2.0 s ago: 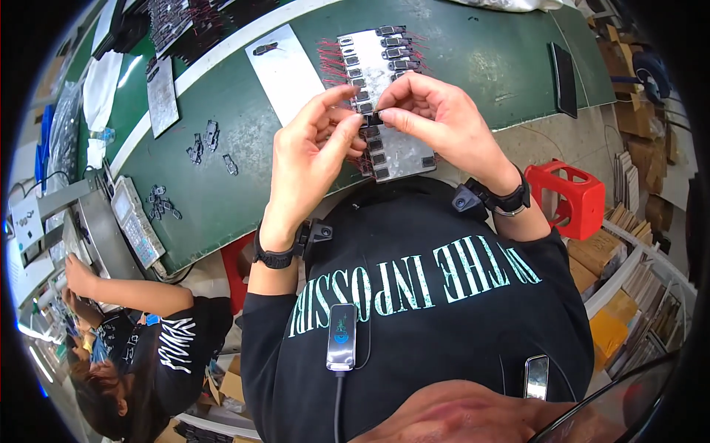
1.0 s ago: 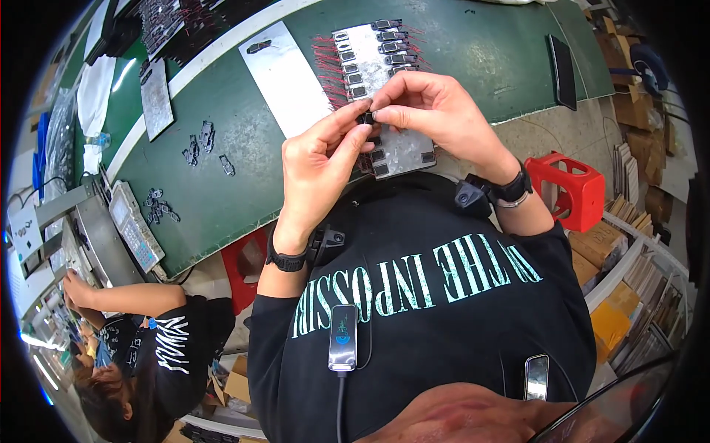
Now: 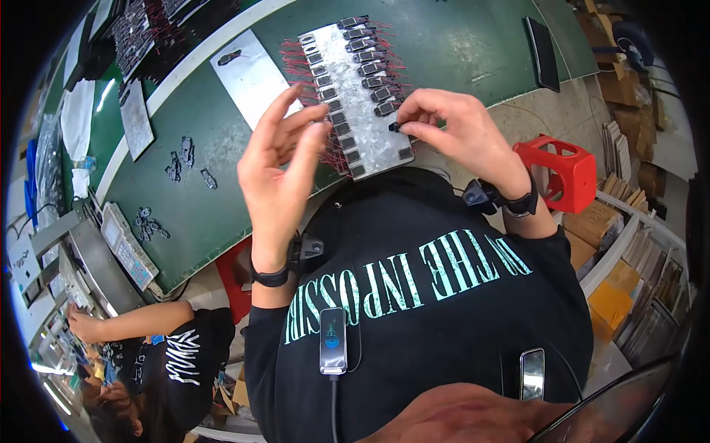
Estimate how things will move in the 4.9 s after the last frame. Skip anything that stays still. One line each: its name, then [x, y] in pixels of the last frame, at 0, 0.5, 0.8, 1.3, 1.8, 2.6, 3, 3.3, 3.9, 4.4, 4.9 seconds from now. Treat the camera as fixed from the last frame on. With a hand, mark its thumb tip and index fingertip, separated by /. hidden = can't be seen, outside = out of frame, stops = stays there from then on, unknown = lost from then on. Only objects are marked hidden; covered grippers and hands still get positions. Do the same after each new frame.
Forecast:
small black plastic housing: [396, 126] [412, 124] stops
small black plastic housing: [209, 178] [211, 177] [212, 176] [333, 123] [345, 116] [346, 120] [349, 123] [341, 117] hidden hidden hidden
small black speaker unit: [405, 153] [405, 153] [411, 163] [348, 128] [353, 109] [349, 121] [354, 124] [344, 119] [453, 59] [438, 66] [431, 54]
left hand: [320, 126]/[313, 96] [231, 163]/[229, 154] [220, 180]/[212, 180] [311, 128]/[312, 111] [341, 130]/[337, 102] [338, 126]/[343, 106] [339, 126]/[348, 109] [326, 117]/[343, 116] [109, 244]/[111, 231] [100, 269]/[95, 261] [131, 196]/[145, 201]
right hand: [410, 129]/[406, 117] [432, 142]/[423, 129] [436, 154]/[430, 143] [381, 124]/[370, 113] [368, 112]/[360, 102] [366, 115]/[360, 110] [367, 119]/[362, 112] [362, 115]/[354, 106] [472, 51]/[462, 41] [458, 57]/[450, 48] [456, 53]/[451, 44]

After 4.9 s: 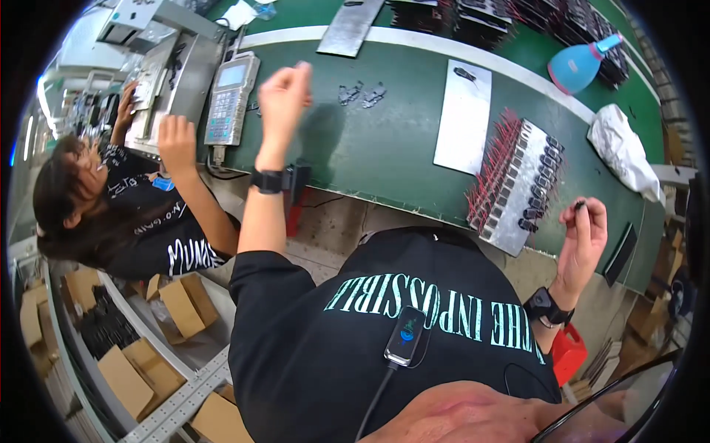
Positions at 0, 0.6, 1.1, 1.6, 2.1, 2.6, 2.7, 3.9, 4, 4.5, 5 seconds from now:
small black speaker unit: [580, 206] [576, 215] [579, 212] [572, 215] [519, 185] [506, 195] [506, 195] [522, 240] stops
small black plastic housing: hidden hidden [382, 146] [388, 145] [499, 181] [503, 194] [503, 194] [523, 241] stops
left hand: [289, 71]/[293, 86] [391, 128]/[393, 118] [387, 152]/[374, 143] [386, 153]/[375, 145] [489, 190]/[495, 167] [489, 198]/[498, 178] [490, 198]/[498, 179] [459, 166]/[465, 155] [428, 147]/[433, 137] [350, 114]/[352, 110] [387, 107]/[389, 100]
right hand: [582, 211]/[583, 203] [577, 220]/[578, 211] [581, 217]/[582, 207] [574, 222]/[576, 211] [517, 201]/[519, 188] [516, 201]/[516, 192] [516, 200]/[516, 192] [530, 241]/[534, 236] [539, 228]/[544, 222] [531, 132]/[529, 121] [531, 129]/[528, 116]

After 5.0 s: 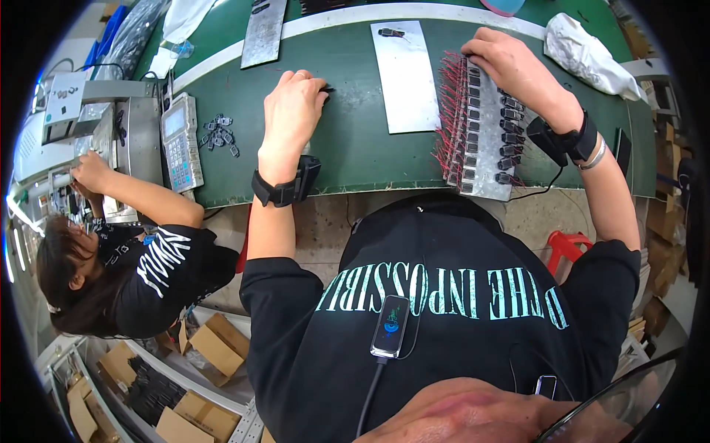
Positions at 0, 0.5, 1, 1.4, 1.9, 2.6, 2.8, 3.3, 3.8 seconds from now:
small black plastic housing: [326, 90] [371, 126] [372, 129] [453, 132] [461, 145] [496, 193] [495, 189] [506, 189] [506, 189]
small black speaker unit: [469, 58] [523, 109] [506, 150] [457, 133] [460, 145] [494, 193] [494, 189] [504, 189] [504, 189]
left hand: [323, 91]/[323, 84] [367, 132]/[362, 123] [369, 139]/[363, 124] [442, 144]/[441, 120] [446, 153]/[451, 130] [462, 149]/[471, 132] [449, 146]/[459, 133] [346, 121]/[349, 111] [312, 114]/[309, 108]
right hand: [476, 58]/[468, 47] [531, 109]/[523, 104] [517, 151]/[514, 138] [468, 140]/[467, 129] [470, 146]/[470, 141] [504, 200]/[504, 192] [505, 194]/[505, 188] [502, 83]/[497, 72] [475, 69]/[467, 56]

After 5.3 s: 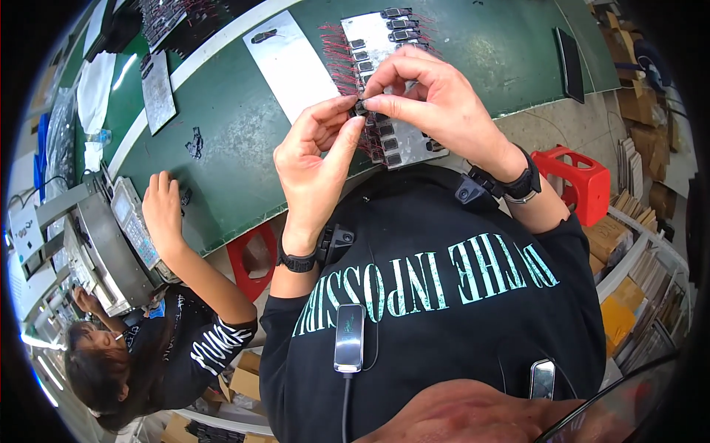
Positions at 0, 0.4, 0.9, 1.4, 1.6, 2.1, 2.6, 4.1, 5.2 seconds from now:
small black plastic housing: [359, 109] [369, 111] [364, 23] [377, 21] stops
small black speaker unit: [363, 106] [371, 110] [361, 23] [372, 22] stops
left hand: [358, 123]/[346, 100] [369, 125]/[357, 100] [300, 130]/[306, 147] [292, 138]/[293, 140] [259, 169]/[242, 154] [265, 202]/[248, 176] [254, 154]/[217, 134] unknown
right hand: [376, 102]/[373, 95] [375, 114]/[372, 105] [376, 21]/[376, 17] outside [518, 35]/[510, 30] [521, 66]/[516, 76] [520, 65]/[513, 74] [517, 61]/[512, 70] [505, 57]/[504, 66]

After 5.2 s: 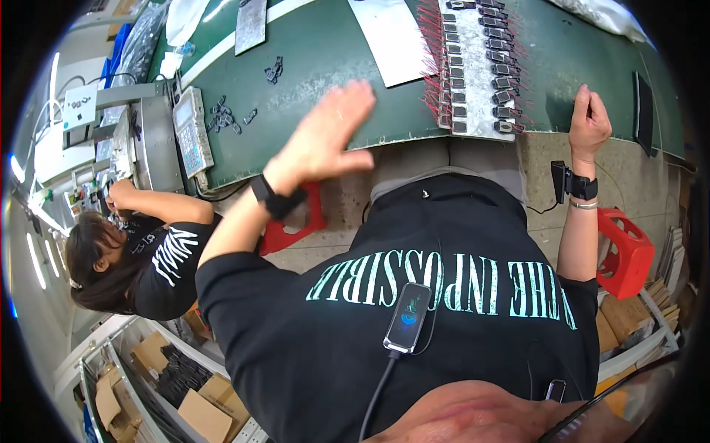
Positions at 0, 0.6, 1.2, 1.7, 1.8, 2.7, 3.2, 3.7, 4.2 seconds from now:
left hand: [372, 156]/[372, 97] [348, 65]/[325, 27] [293, 98]/[289, 91] [264, 81]/[264, 70] [304, 69]/[297, 53] [337, 159]/[320, 128] [342, 176]/[351, 173] [480, 128]/[450, 66] [442, 89]/[431, 83]
right hand: [581, 86]/[579, 96] [581, 93]/[579, 104] [584, 96]/[582, 108] [586, 99]/[583, 109] [586, 99]/[583, 110] [589, 92]/[585, 102] [581, 87]/[582, 105] [582, 95]/[582, 113] [595, 94]/[590, 95]

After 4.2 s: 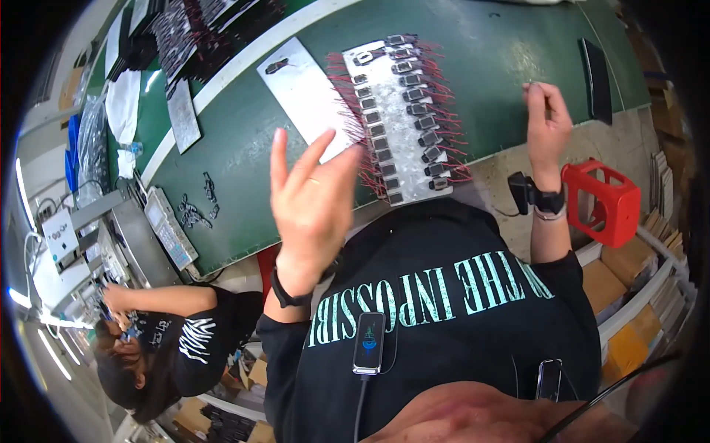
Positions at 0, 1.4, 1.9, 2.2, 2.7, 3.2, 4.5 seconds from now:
pile of black plastic housings: [193, 214] [209, 183] [247, 179] [268, 163] stops
small black plastic housing: hidden hidden hidden [287, 202] [287, 202] [288, 197] [373, 141]
small black speaker unit: [359, 79] hidden [348, 67] [471, 30] [621, 41] [524, 50] [374, 140]
left hand: [364, 168]/[351, 164] [226, 188]/[203, 172] [308, 165]/[278, 136] [246, 240]/[213, 239] [278, 231]/[259, 221] [287, 208]/[275, 202] unknown
right hand: [532, 87]/[525, 90] [390, 62]/[372, 53] [377, 60]/[349, 53] [570, 45]/[544, 25] unknown

